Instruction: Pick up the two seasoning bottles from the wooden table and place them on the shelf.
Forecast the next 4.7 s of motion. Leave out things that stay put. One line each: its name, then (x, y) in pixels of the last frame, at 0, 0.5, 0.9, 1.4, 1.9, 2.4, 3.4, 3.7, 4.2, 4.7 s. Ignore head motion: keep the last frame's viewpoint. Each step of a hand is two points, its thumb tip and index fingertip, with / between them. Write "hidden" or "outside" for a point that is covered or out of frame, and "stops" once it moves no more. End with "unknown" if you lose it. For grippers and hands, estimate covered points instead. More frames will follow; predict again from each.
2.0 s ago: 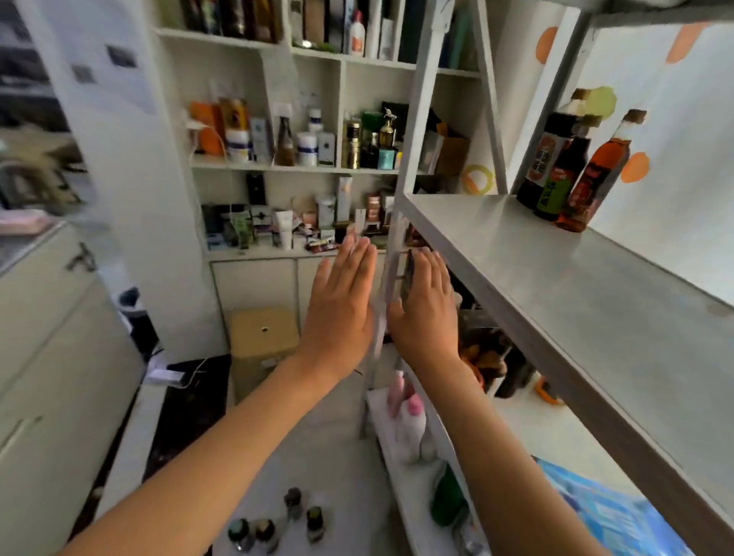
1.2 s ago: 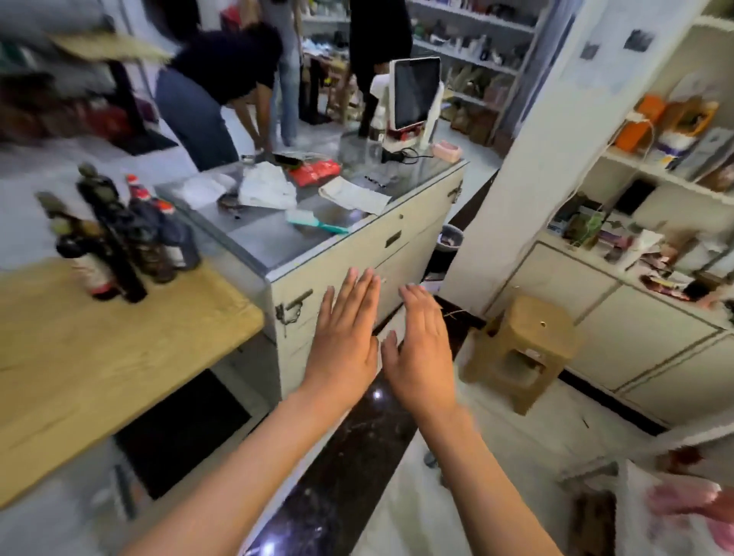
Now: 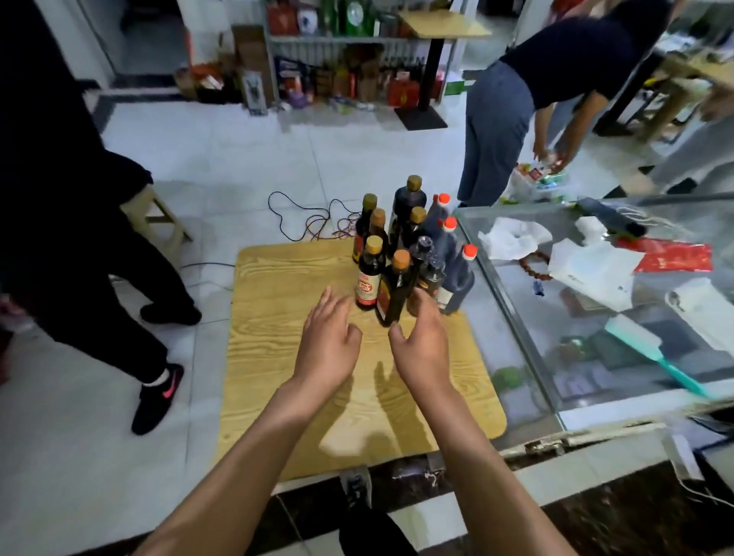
dark bottle with white and red label: (369, 276) (368, 264) (358, 279) (393, 312) (437, 363) outside hidden hidden hidden hidden
square dark bottle with maroon label: (393, 290) (395, 284) (392, 290) (419, 309) (480, 356) outside hidden hidden hidden hidden
left hand: (349, 321)/(349, 289) (382, 264)/(369, 249) (381, 269)/(363, 257) (413, 279)/(405, 278) (468, 329)/(468, 323) outside unknown
right hand: (393, 325)/(412, 290) (384, 280)/(400, 271) (382, 285)/(400, 278) (419, 295)/(426, 286) (477, 342)/(492, 332) outside unknown

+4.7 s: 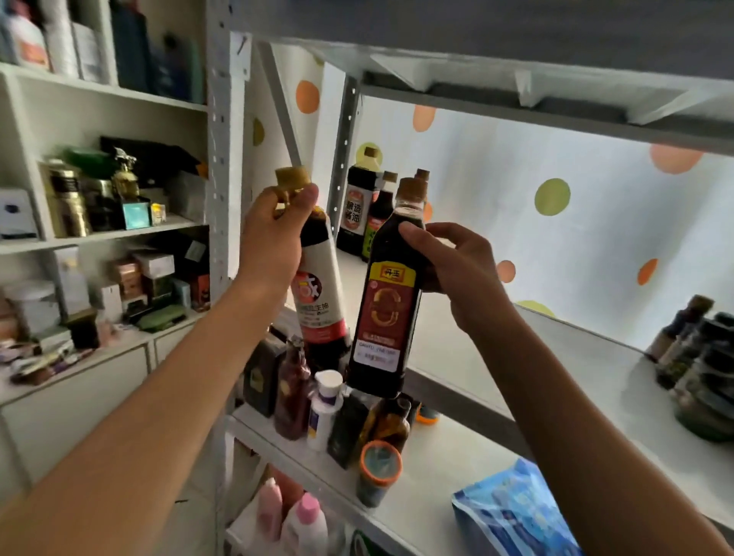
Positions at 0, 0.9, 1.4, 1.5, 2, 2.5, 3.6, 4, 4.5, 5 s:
dark bottle with white and red label: (315, 279) (338, 215) (337, 213) (335, 214) (344, 194) (338, 211) stops
square dark bottle with maroon label: (389, 296) (384, 229) (364, 212) stops
left hand: (314, 181)/(310, 199) (357, 173)/(355, 173) (354, 171)/(349, 174) (354, 171)/(348, 174) (349, 198)/(344, 172) (298, 277)/(310, 227) outside unknown
right hand: (403, 226)/(410, 233) (387, 193)/(389, 195) (369, 180)/(374, 177) (364, 183)/(369, 181) (360, 194)/(373, 190) (355, 272)/(346, 238) outside unknown

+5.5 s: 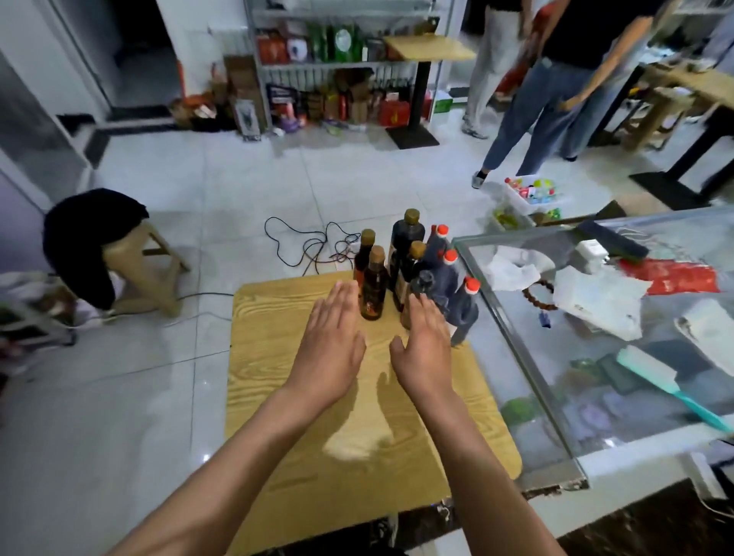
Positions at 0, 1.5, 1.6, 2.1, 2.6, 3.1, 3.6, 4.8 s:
amber oil bottle with dark label: (373, 284) (376, 340) (381, 358) (407, 441) outside hidden hidden hidden
cylindrical bottle with black label: (417, 293) (421, 348) (417, 364) (446, 469) outside hidden hidden hidden
left hand: (362, 329)/(351, 280) (389, 329)/(377, 319) (394, 350)/(383, 336) (424, 437)/(419, 423) outside unknown
right hand: (400, 338)/(414, 294) (416, 330)/(425, 326) (412, 349)/(420, 343) (451, 454)/(460, 454) outside unknown

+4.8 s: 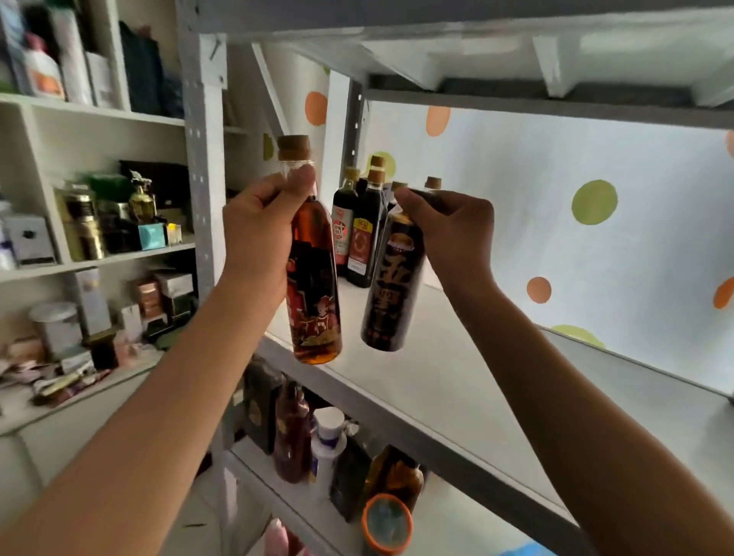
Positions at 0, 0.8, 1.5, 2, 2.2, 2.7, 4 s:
amber oil bottle with dark label: (310, 261) (320, 228) (322, 226) (319, 220) (319, 220) (319, 220) hidden
cylindrical bottle with black label: (396, 275) (391, 249) (386, 255) (396, 248) (396, 248) (396, 248) hidden
left hand: (313, 172)/(315, 192) (334, 180)/(332, 184) (334, 186)/(324, 181) (310, 229)/(298, 200) (246, 260)/(231, 221) outside unknown
right hand: (400, 189)/(404, 207) (394, 194)/(395, 207) (390, 204)/(414, 197) (340, 229)/(358, 195) (284, 258)/(301, 216) outside unknown

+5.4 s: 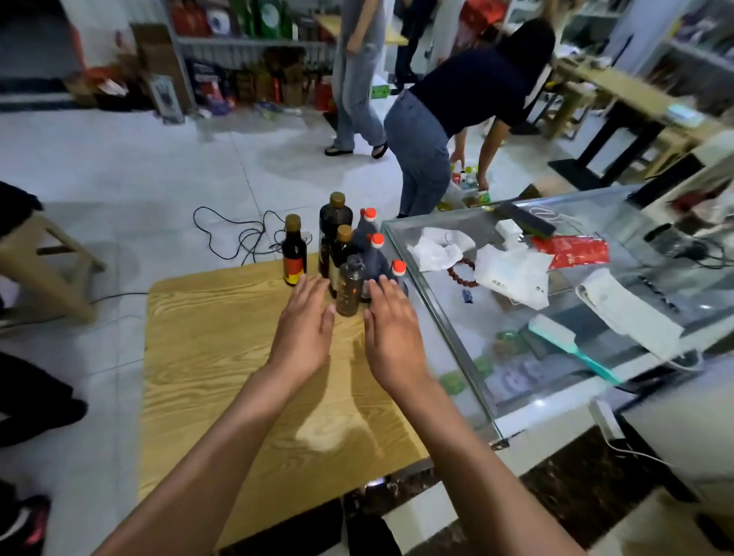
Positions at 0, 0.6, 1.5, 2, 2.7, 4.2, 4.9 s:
vinegar bottle with red and yellow label: (294, 251) (295, 254) (318, 299) (331, 335) outside hidden hidden
cylindrical bottle with black label: (350, 285) (347, 278) (346, 286) (376, 353) outside hidden hidden
left hand: (329, 304)/(325, 278) (305, 243)/(284, 224) (332, 271)/(328, 270) (345, 310)/(341, 308) outside unknown
right hand: (369, 309)/(374, 280) (347, 272)/(359, 258) (340, 282)/(348, 271) (380, 334)/(386, 330) outside unknown

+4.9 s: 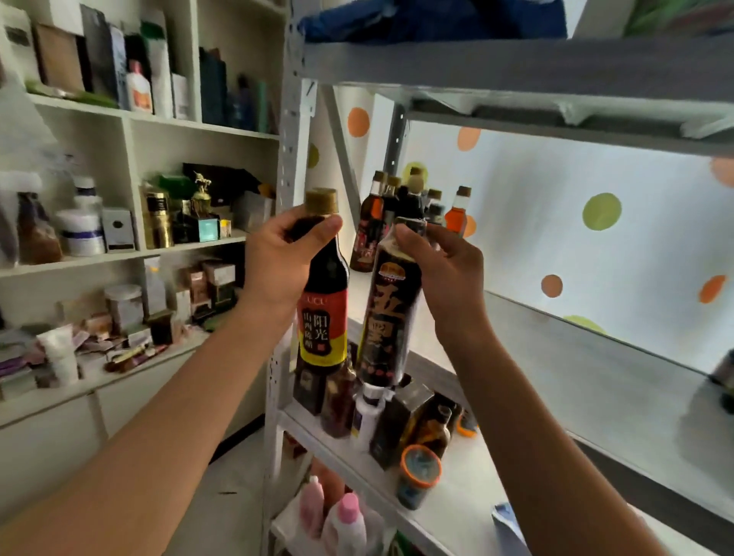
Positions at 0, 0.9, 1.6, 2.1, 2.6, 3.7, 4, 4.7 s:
vinegar bottle with red and yellow label: (323, 287) (384, 232) (382, 245) (387, 243) (387, 243) hidden hidden hidden
cylindrical bottle with black label: (391, 305) (429, 241) (410, 240) (410, 242) (402, 244) hidden hidden hidden
left hand: (339, 221)/(330, 205) (406, 195)/(406, 174) (402, 205)/(402, 179) (381, 227)/(395, 195) (323, 309)/(332, 260) outside unknown
right hand: (400, 228)/(398, 229) (441, 194)/(447, 206) (410, 207)/(414, 208) (411, 215)/(426, 213) (354, 293)/(370, 274) outside unknown

